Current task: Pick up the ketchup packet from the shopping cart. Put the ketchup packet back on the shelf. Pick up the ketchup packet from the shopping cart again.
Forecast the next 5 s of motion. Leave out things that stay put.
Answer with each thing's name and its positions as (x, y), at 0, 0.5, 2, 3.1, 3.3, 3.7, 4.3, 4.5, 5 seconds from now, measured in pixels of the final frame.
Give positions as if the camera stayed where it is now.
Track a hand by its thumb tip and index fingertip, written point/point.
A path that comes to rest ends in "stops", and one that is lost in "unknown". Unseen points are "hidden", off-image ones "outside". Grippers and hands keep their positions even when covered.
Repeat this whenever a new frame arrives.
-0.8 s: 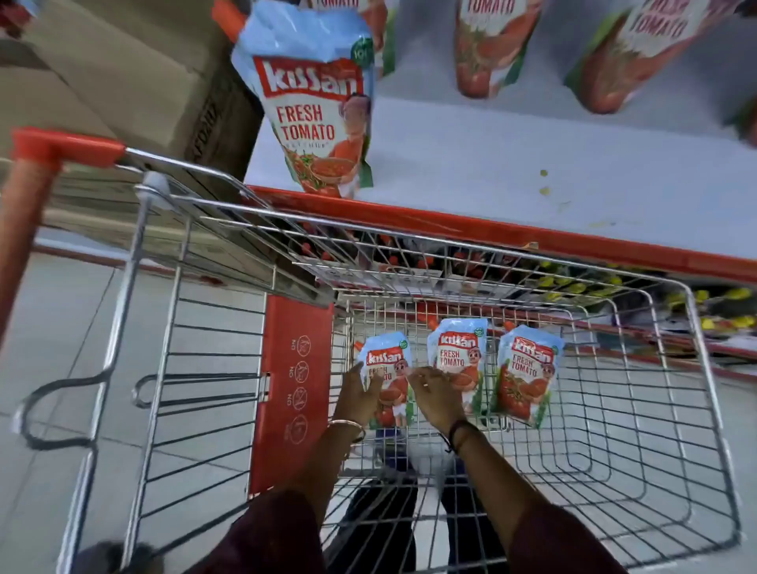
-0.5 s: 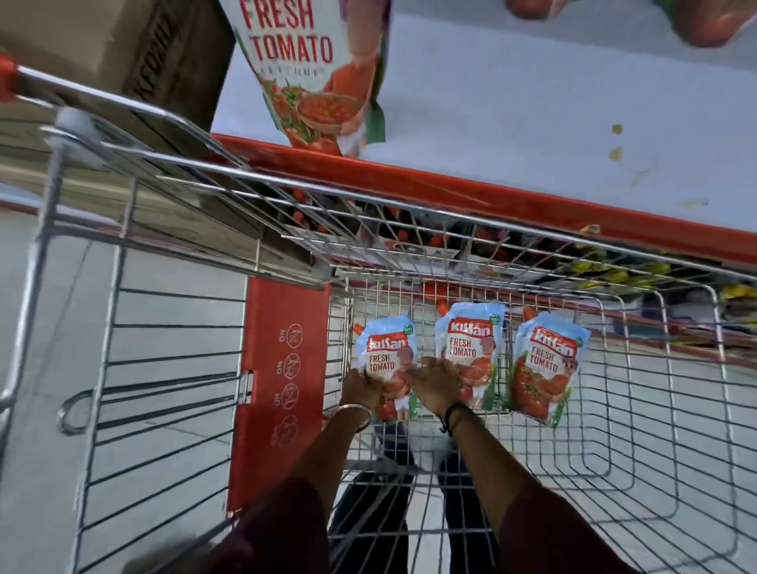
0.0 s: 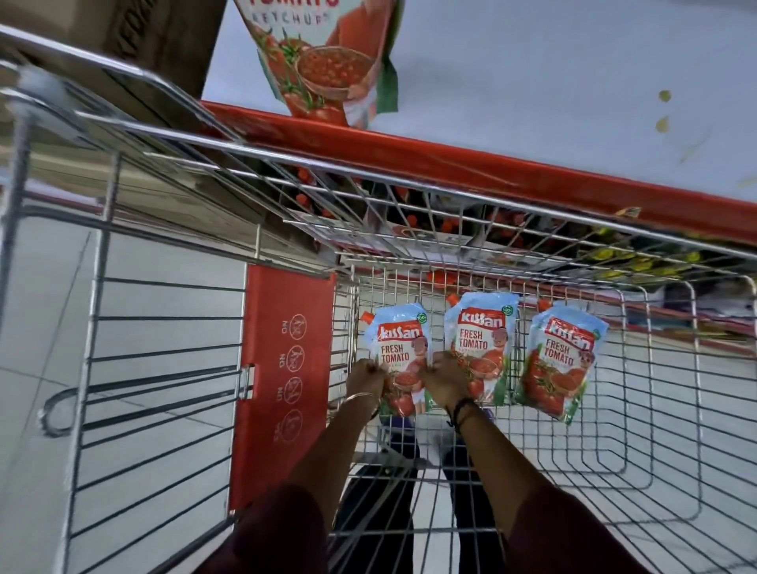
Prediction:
Kissan ketchup pouch: (400, 359) (423, 349) (622, 35) (627, 21) stops
Kissan ketchup pouch: (481, 346) (481, 346) (481, 346) (480, 345) (476, 344) (488, 353) (733, 383) outside outside
left hand: (387, 368)/(386, 374) (395, 364)/(390, 353) (530, 68)/(528, 23) (460, 352)/(441, 342) (455, 356)/(453, 348) (464, 367)/(454, 356) (630, 381)/(649, 385) outside outside
right hand: (409, 367)/(420, 369) (436, 366)/(451, 365) (663, 83)/(709, 61) (493, 351)/(497, 352) (494, 353)/(500, 349) (503, 365)/(507, 365) (742, 396)/outside outside outside

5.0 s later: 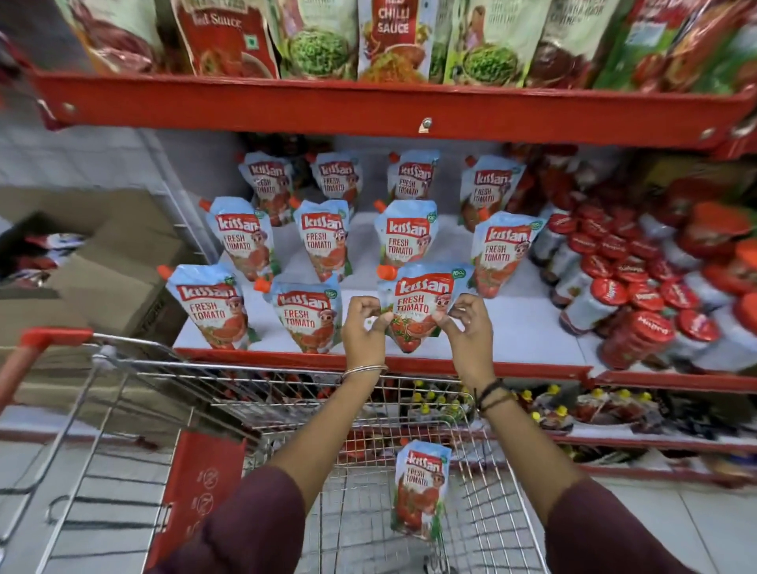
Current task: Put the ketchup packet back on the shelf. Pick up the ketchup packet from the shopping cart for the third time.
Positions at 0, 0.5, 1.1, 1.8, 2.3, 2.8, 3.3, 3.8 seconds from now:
Kissan ketchup pouch: (419, 305) (412, 316) stops
Kissan ketchup pouch: (420, 488) (420, 488) (420, 488) (421, 486) (426, 469) (477, 405) (529, 319) (513, 318)
left hand: (390, 315)/(380, 308) (383, 325)/(376, 318) (384, 412)/(380, 397) (408, 492)/(402, 491) (412, 484)/(409, 475) (450, 419)/(448, 411) (505, 332)/(500, 322) (491, 334)/(487, 327)
right hand: (436, 310)/(451, 304) (424, 326)/(435, 318) (436, 435)/(442, 430) (429, 491)/(435, 497) (434, 479)/(441, 477) (492, 418)/(515, 413) (547, 326)/(567, 323) (530, 326)/(552, 323)

